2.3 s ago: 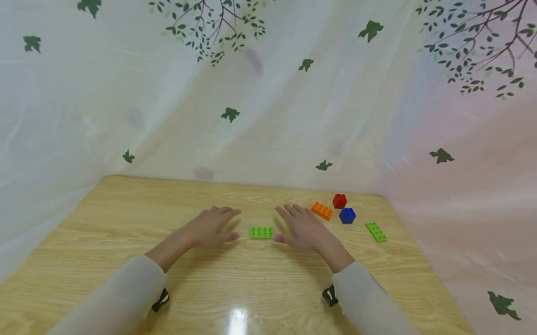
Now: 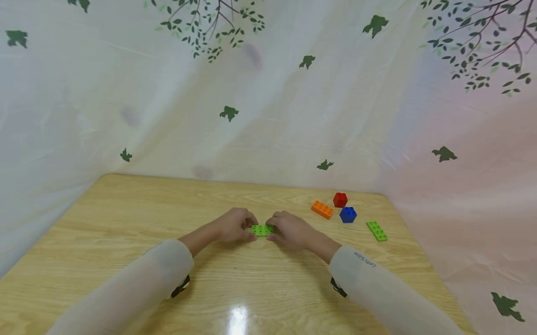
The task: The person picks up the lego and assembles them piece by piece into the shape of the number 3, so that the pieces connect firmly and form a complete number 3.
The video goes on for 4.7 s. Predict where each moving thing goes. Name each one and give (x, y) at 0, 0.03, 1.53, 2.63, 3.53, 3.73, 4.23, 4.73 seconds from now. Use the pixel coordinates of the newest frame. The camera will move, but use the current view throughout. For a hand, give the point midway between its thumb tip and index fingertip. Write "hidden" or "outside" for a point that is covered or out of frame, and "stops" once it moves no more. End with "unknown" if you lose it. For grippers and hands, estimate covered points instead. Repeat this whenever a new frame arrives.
light green flat lego plate: (263, 231) (263, 231) (264, 237) (259, 250) stops
left hand: (258, 232) (258, 232) (258, 238) (253, 252) stops
right hand: (268, 233) (268, 233) (271, 239) (267, 253) (266, 254) (266, 254) (267, 254) (275, 245)

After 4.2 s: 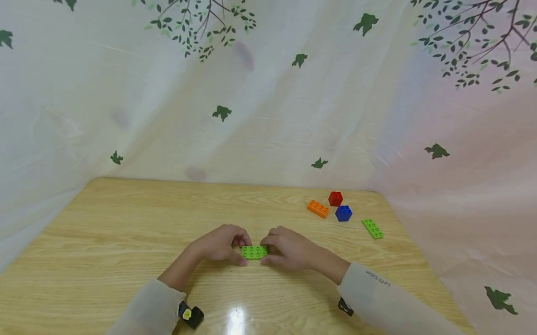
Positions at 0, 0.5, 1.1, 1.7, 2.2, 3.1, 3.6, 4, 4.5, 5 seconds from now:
right hand: (263, 254) (270, 246) (293, 235) (318, 219) (338, 212) (350, 210) (346, 212) (345, 213) stops

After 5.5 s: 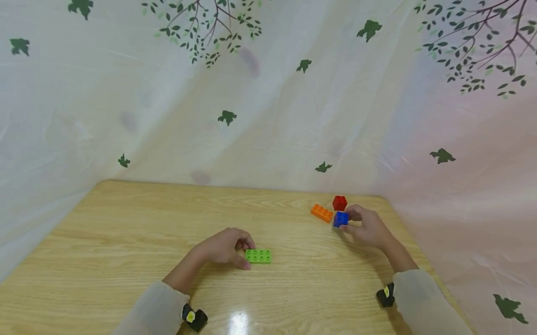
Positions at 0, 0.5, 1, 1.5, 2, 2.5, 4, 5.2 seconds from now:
blue square lego brick: (341, 220) (331, 222) (318, 227) (301, 231) (286, 238) (276, 241) (265, 251) (264, 250)
right hand: (342, 222) (332, 224) (318, 229) (302, 233) (287, 239) (277, 241) (267, 252) (265, 253)

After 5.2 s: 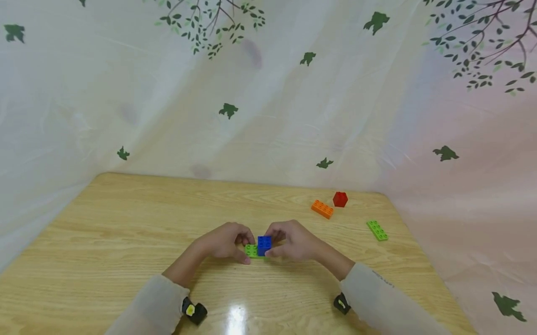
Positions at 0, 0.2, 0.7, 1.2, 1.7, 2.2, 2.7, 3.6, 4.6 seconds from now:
right hand: (266, 249) (267, 249) (267, 249) (267, 249) (268, 249) (268, 250) (267, 249) (294, 225) (327, 211)

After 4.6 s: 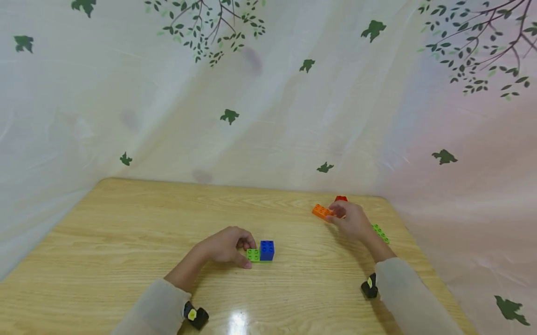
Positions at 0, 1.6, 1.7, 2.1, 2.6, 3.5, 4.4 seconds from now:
orange rectangular lego brick: (323, 212) (322, 212) (322, 212) (321, 213) (316, 211) (297, 221) (277, 235)
right hand: (328, 214) (323, 214) (323, 214) (321, 214) (314, 214) (298, 223) (277, 238)

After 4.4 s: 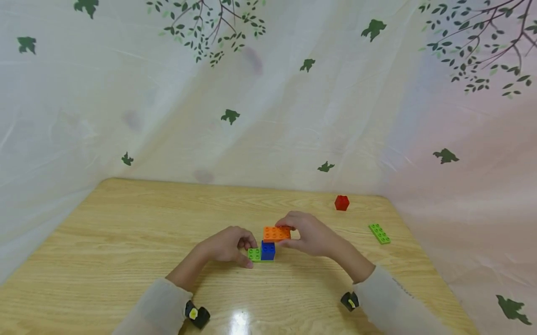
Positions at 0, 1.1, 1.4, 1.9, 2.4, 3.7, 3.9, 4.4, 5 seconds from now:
orange rectangular lego brick: (277, 234) (262, 243) stops
right hand: (277, 237) (262, 247) stops

